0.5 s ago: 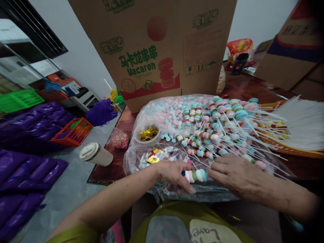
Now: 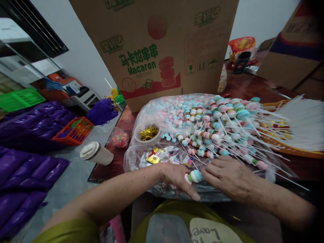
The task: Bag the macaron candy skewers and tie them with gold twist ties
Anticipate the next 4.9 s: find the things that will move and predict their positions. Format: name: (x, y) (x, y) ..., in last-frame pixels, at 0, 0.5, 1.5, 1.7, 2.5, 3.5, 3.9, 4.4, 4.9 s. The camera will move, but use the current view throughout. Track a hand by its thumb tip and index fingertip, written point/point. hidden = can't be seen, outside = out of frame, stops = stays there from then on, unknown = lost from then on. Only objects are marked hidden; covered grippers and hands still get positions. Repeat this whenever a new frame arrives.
macaron candy skewer in clear printed wrapper: (191, 178) (190, 171) (191, 178) (191, 176) (193, 171) (198, 175) (199, 180) (200, 170) (200, 176)
left hand: (199, 203)/(191, 192) (171, 193)/(173, 186) (188, 201)/(180, 186) (188, 201)/(183, 186) (184, 188)/(178, 177) (193, 183)/(185, 181) (204, 205)/(192, 188) (200, 183)/(195, 168) (182, 196)/(192, 178)
right hand: (208, 175)/(205, 177) (218, 169)/(211, 170) (219, 180)/(214, 185) (219, 178)/(214, 183) (225, 177)/(213, 176) (247, 196)/(225, 188) (231, 180)/(219, 182) (235, 176)/(225, 178) (239, 180)/(224, 180)

